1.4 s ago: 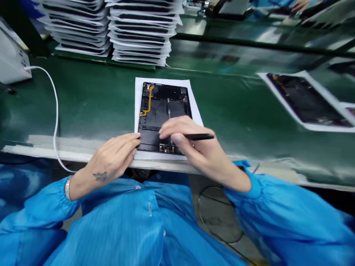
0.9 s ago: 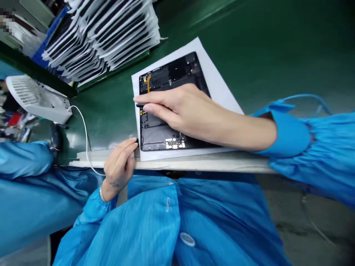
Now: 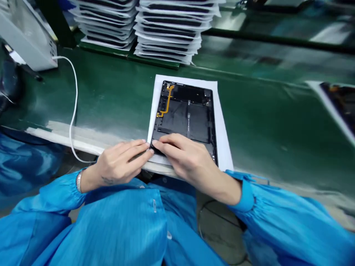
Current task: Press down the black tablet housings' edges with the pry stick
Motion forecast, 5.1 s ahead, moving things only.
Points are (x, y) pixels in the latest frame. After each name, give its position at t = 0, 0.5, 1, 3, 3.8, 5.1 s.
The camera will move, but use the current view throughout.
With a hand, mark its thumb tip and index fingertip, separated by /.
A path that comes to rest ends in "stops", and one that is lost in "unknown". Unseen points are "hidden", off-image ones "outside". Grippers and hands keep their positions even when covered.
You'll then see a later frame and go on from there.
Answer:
black pry stick: hidden hidden hidden (160, 158) (153, 156) (190, 191)
black tablet housing on white sheet: (186, 120) (179, 119) (180, 121) outside hidden hidden
left hand: (141, 159)/(152, 153) (141, 159)/(151, 153) (142, 160)/(151, 153) outside (226, 102)/(244, 111) unknown
right hand: (167, 149)/(153, 144) (165, 150)/(154, 145) (164, 150)/(155, 149) (165, 153)/(163, 158) (156, 155)/(149, 150) (166, 191)/(159, 186)

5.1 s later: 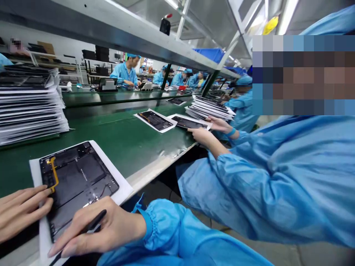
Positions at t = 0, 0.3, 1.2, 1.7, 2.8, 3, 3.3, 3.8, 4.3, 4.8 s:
black pry stick: (86, 230) (104, 211) (100, 206) (98, 209) (88, 231) (75, 227) (58, 238) (67, 234) (68, 236) (71, 240)
black tablet housing on white sheet: (84, 160) (54, 190) (16, 206) (2, 215) outside outside outside outside (18, 196) (34, 190)
right hand: (57, 259)/(51, 262) (80, 223)/(73, 221) (89, 207)/(76, 210) (82, 209)/(63, 214) (75, 228)/(55, 230) (74, 222)/(55, 224) (48, 235)/(45, 236) (59, 223)/(51, 236) (61, 219)/(56, 233) (66, 220)/(48, 226)

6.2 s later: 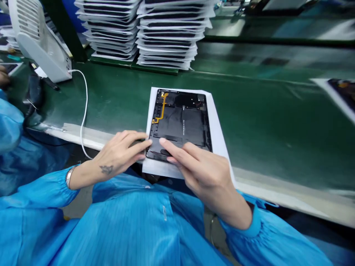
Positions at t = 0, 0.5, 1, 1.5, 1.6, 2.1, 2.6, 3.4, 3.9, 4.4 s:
black pry stick: hidden hidden hidden hidden hidden hidden hidden (181, 186) (187, 194) (182, 155)
black tablet housing on white sheet: (181, 126) (173, 125) (171, 126) (171, 122) (170, 123) (173, 126) (176, 126) (170, 127) stops
left hand: (142, 153)/(151, 141) (151, 158)/(157, 137) (151, 156)/(157, 138) (150, 155)/(157, 138) (150, 155)/(156, 138) (144, 156)/(149, 133) (147, 155)/(154, 136) (143, 156)/(151, 149) (143, 157)/(151, 150) (154, 165)/(163, 151)
right hand: (173, 156)/(163, 140) (163, 154)/(151, 147) (155, 154)/(156, 156) (153, 155)/(157, 160) (152, 156)/(157, 160) (167, 152)/(155, 147) (162, 154)/(151, 149) (160, 173)/(157, 165) (177, 171)/(167, 163) (165, 149)/(157, 150)

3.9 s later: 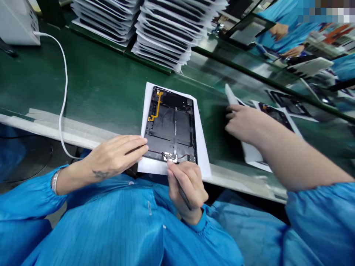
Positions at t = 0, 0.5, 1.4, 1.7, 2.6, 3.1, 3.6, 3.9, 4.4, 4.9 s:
black pry stick: (182, 191) (182, 156) (202, 165) (198, 170) (196, 182) (207, 179) (166, 187) (147, 162) (163, 147) (157, 149)
black tablet housing on white sheet: (171, 126) (171, 125) (171, 126) (171, 125) (171, 125) (171, 127) (167, 132) (159, 115) outside outside
left hand: (139, 156)/(148, 149) (147, 163)/(157, 149) (146, 157)/(153, 152) (154, 158)/(156, 154) (154, 159)/(159, 153) (149, 172)/(147, 163) (137, 161)/(139, 166) (155, 111)/(143, 128) outside unknown
right hand: (169, 169)/(165, 163) (165, 149)/(157, 150) (177, 156)/(170, 157) (178, 159)/(171, 159) (175, 168)/(167, 164) (186, 164)/(176, 162) (170, 168)/(162, 169) (168, 149)/(156, 152) (171, 140)/(163, 143) (165, 144)/(161, 145)

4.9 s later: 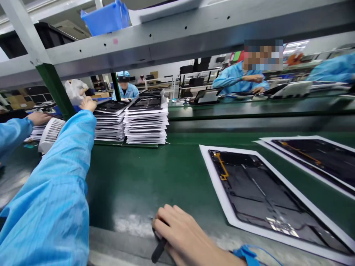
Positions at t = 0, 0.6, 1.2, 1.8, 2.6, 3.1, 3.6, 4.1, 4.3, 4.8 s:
black pry stick: (160, 249) (148, 256) outside outside (149, 265) (151, 257) (150, 263) outside outside outside
black tablet housing on white sheet: (118, 105) (109, 108) (109, 108) (109, 108) (109, 108) (109, 108) (109, 108) hidden hidden hidden
black tablet housing on white sheet: (266, 196) (256, 192) (207, 191) (165, 202) (161, 200) (162, 204) stops
right hand: (169, 236)/(163, 241) (156, 242)/(151, 236) outside/(151, 254) outside (144, 246)/(143, 246) (142, 241)/(143, 253) (143, 239)/(145, 254) (145, 251)/(138, 245) (146, 254)/(137, 249) (144, 255)/(136, 246)

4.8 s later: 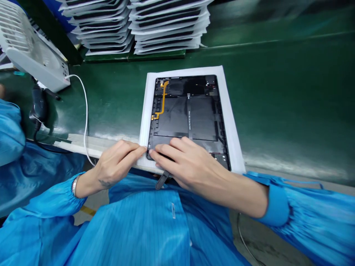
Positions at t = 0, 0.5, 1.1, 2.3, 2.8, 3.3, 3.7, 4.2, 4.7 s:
black pry stick: (163, 180) hidden hidden hidden (201, 165) (185, 204) (192, 211) (181, 160) (179, 163)
black tablet housing on white sheet: (188, 120) (176, 123) (164, 121) (161, 120) (162, 125) (172, 124) (172, 123) (169, 121) (166, 123)
left hand: (137, 156)/(147, 149) (143, 160)/(149, 157) (149, 161)/(158, 138) (150, 158)/(159, 138) (135, 155)/(141, 137) (138, 156)/(152, 150) (139, 158)/(154, 152) (152, 158)/(161, 152) (145, 160)/(156, 155)
right hand: (162, 159)/(153, 153) (165, 167)/(155, 135) (167, 157)/(152, 151) (153, 158)/(159, 161) (184, 153)/(171, 131) (169, 175)/(157, 166) (181, 175)/(165, 165) (161, 151)/(155, 156) (157, 156)/(150, 159)

